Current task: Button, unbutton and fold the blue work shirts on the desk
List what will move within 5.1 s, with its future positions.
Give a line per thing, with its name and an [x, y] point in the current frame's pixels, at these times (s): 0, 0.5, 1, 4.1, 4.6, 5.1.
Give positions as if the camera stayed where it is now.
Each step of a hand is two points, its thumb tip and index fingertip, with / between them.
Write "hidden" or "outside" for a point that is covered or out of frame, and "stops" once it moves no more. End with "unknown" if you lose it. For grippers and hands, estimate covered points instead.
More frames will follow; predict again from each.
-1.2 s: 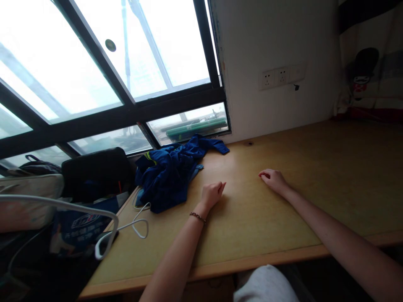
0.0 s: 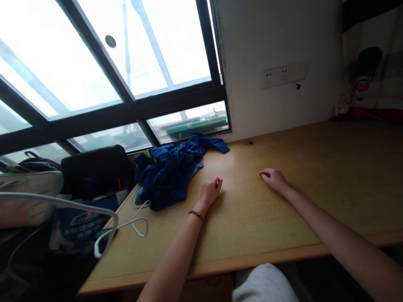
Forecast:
dark blue work shirt with reflective stripes: [170, 170] [170, 170] [170, 170] hidden [274, 174] [273, 177]
smartphone: [102, 242] [102, 242] [102, 242] [81, 252] [63, 269] [68, 285]
left hand: [222, 181]/[219, 186] [221, 181]/[220, 183] [221, 181]/[220, 183] [93, 260]/[71, 256] [81, 275]/[49, 271] [87, 289]/[46, 287]

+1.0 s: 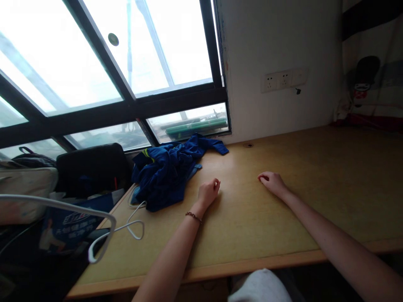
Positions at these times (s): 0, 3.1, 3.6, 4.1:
dark blue work shirt with reflective stripes: [167, 171] hidden [273, 178] [272, 180]
smartphone: [97, 241] [73, 254] [52, 273] [57, 290]
left hand: [219, 183]/[218, 185] [85, 263]/[62, 258] [72, 279]/[37, 274] [77, 294]/[33, 292]

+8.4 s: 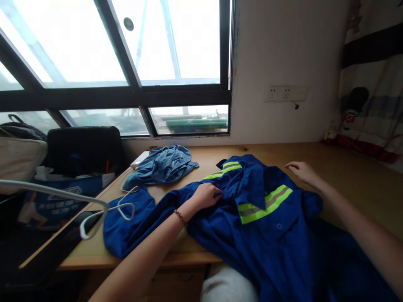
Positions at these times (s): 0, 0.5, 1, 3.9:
dark blue work shirt with reflective stripes: [261, 218] [250, 211] [258, 206] [239, 211]
left hand: [221, 193]/[220, 195] [193, 169]/[189, 170] [216, 182]/[214, 171] unknown
right hand: [288, 168]/[284, 169] [282, 151]/[285, 158] [297, 170]/[295, 167] [244, 158]/[245, 157]

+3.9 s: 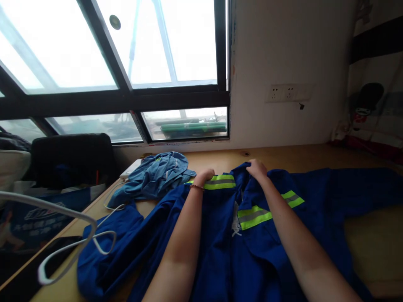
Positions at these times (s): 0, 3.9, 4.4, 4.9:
dark blue work shirt with reflective stripes: [242, 231] [240, 235] [240, 235] [243, 240]
right hand: [246, 166]/[248, 165] [239, 191]/[241, 183] [243, 187]/[243, 187] [251, 176]/[245, 176]

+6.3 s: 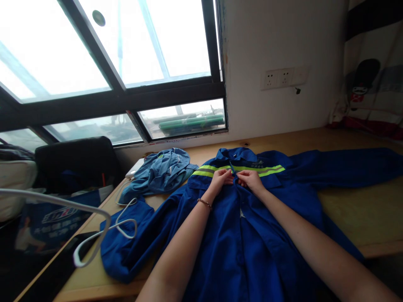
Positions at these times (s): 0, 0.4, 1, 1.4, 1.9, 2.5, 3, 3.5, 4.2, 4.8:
left hand: [233, 171]/[232, 175] [235, 173]/[231, 176] [234, 174]/[228, 170] [231, 167]/[227, 162] [229, 169]/[228, 165] [234, 183]/[234, 182] [233, 181]/[231, 181] [235, 179]/[234, 183] [232, 182]/[226, 178] [234, 182]/[227, 177]
right hand: [237, 175]/[236, 176] [236, 179]/[236, 177] [236, 177]/[234, 171] [240, 190]/[238, 185] [242, 180]/[238, 178] [242, 181]/[237, 179] [240, 180]/[237, 179] [236, 185]/[236, 183] [235, 184]/[234, 180] [236, 184]/[234, 177]

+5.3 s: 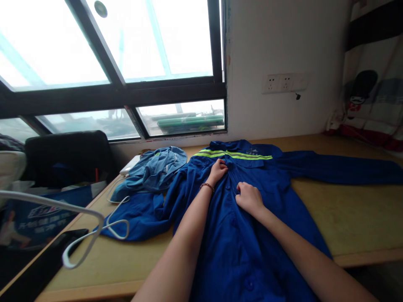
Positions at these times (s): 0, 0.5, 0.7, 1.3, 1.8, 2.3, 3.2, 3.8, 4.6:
dark blue work shirt with reflective stripes: [239, 214] [242, 213] [241, 215] [238, 216] [240, 218] [239, 218] [238, 219] [238, 219] [241, 205]
left hand: [229, 170]/[227, 164] [231, 184]/[232, 178] [231, 195]/[231, 191] [232, 189]/[229, 188] [231, 187]/[230, 187] [232, 188]/[229, 189] [229, 191]/[222, 185] [230, 187]/[227, 183] [229, 186]/[232, 185]
right hand: [241, 194]/[237, 191] [249, 187]/[240, 182] [247, 187]/[238, 184] [242, 190]/[232, 186] [238, 187]/[233, 186] [233, 192]/[233, 190] [230, 193]/[228, 184] [232, 193]/[234, 191] [242, 191]/[238, 186]

